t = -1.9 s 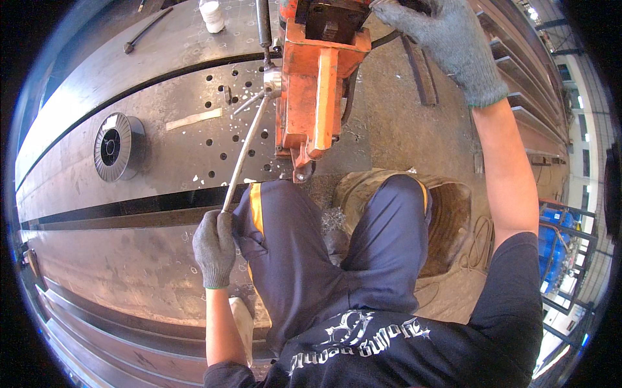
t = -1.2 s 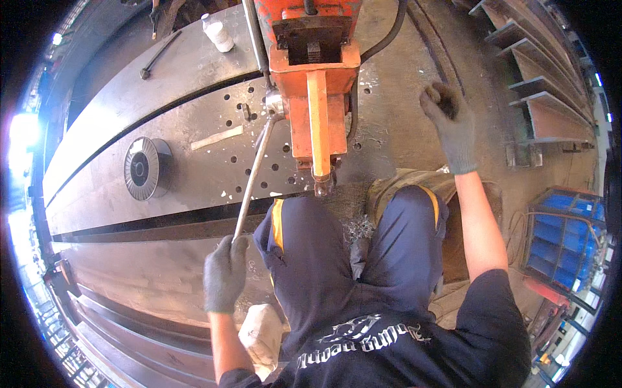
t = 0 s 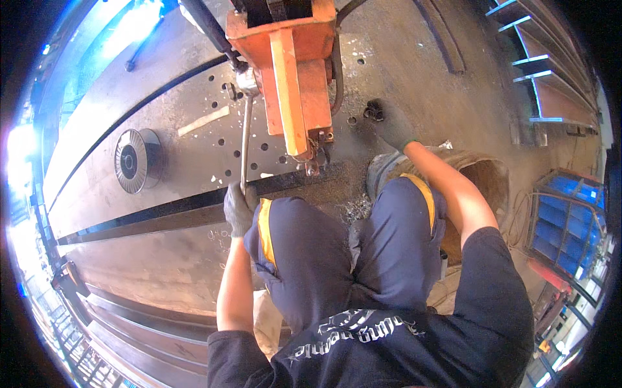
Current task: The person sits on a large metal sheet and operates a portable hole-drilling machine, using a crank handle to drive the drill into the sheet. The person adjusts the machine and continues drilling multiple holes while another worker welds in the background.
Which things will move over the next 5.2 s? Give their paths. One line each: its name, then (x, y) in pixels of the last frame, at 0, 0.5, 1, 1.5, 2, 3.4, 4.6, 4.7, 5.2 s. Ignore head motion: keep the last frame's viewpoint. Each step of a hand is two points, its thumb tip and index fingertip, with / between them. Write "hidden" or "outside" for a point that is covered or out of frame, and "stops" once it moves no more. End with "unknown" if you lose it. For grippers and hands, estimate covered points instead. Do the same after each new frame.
orange magnetic drill with crank handle: (289, 58) (285, 58) (322, 45) (223, 43) (282, 42) (304, 48) (280, 48) (277, 45) (254, 43)
left hand: (251, 188)/(243, 186) (254, 181)/(244, 176) (260, 154)/(249, 147) (141, 66)/(150, 63) unknown
right hand: (367, 117)/(371, 104) (350, 122)/(356, 112) outside (103, 229)/(133, 209) (260, 237)/(265, 230) (201, 290)/(227, 254) (135, 170)/(139, 135) (178, 186)/(183, 163) (228, 198)/(253, 169)

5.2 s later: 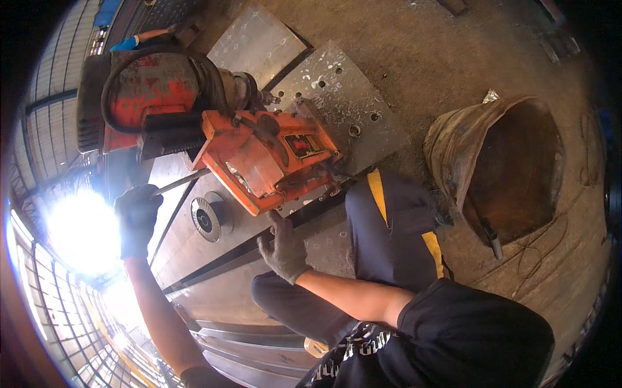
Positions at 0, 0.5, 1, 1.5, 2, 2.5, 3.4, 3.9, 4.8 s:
left hand: (157, 198)/(156, 192) (230, 253)/(221, 237) (275, 207)/(255, 200) (272, 179)/(257, 172) (288, 229)/(277, 225) (268, 215)/(262, 214) (178, 251)/(173, 258) (196, 259)/(189, 265) (161, 248)/(156, 251)
right hand: (262, 237)/(272, 212) (241, 257)/(249, 266) (164, 232)/(167, 246) (141, 205)/(141, 224) (141, 205)/(149, 214) (170, 217)/(172, 206) (199, 199)/(188, 183) (202, 188)/(218, 162) (201, 183)/(219, 161)

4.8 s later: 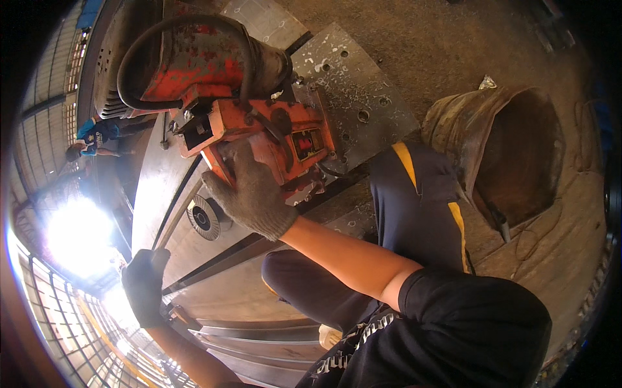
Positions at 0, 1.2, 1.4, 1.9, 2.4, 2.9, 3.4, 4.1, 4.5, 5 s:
orange magnetic drill with crank handle: (233, 112) (234, 112) (231, 109) (225, 110) (239, 98) (226, 114) (234, 116) (232, 111) (238, 113) (235, 106)
left hand: (161, 258)/(155, 261) (158, 250)/(151, 256) (158, 250)/(150, 256) (135, 224)/(130, 224) (113, 132)/(101, 134) (138, 145)/(122, 133) (122, 145)/(117, 137) (159, 201)/(153, 201) (227, 232)/(221, 236) (152, 132)/(145, 123)
right hand: (203, 180)/(223, 154) (204, 172)/(219, 150) (203, 168)/(218, 146) (208, 163)/(226, 140) (208, 160)/(224, 140) (202, 175)/(220, 150) (198, 175)/(215, 154) (208, 169)/(223, 145) (209, 176)/(220, 153) (211, 165)/(223, 145)

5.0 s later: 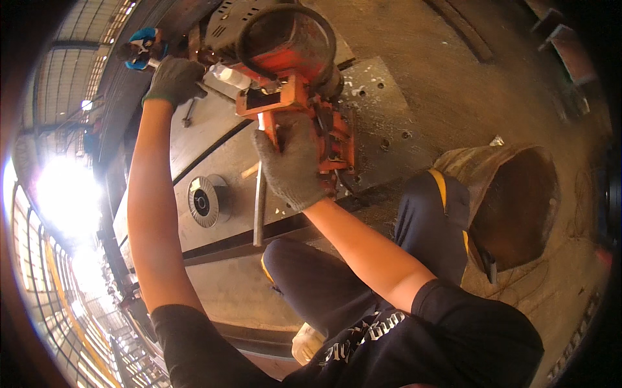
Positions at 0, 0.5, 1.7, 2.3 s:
left hand: (199, 94)/(196, 84) (230, 92)/(237, 70) (306, 160)/(298, 149) (251, 210)/(248, 211)
right hand: (257, 137)/(274, 123) (255, 136)/(273, 122) (274, 132)/(289, 121) (268, 133)/(284, 119)

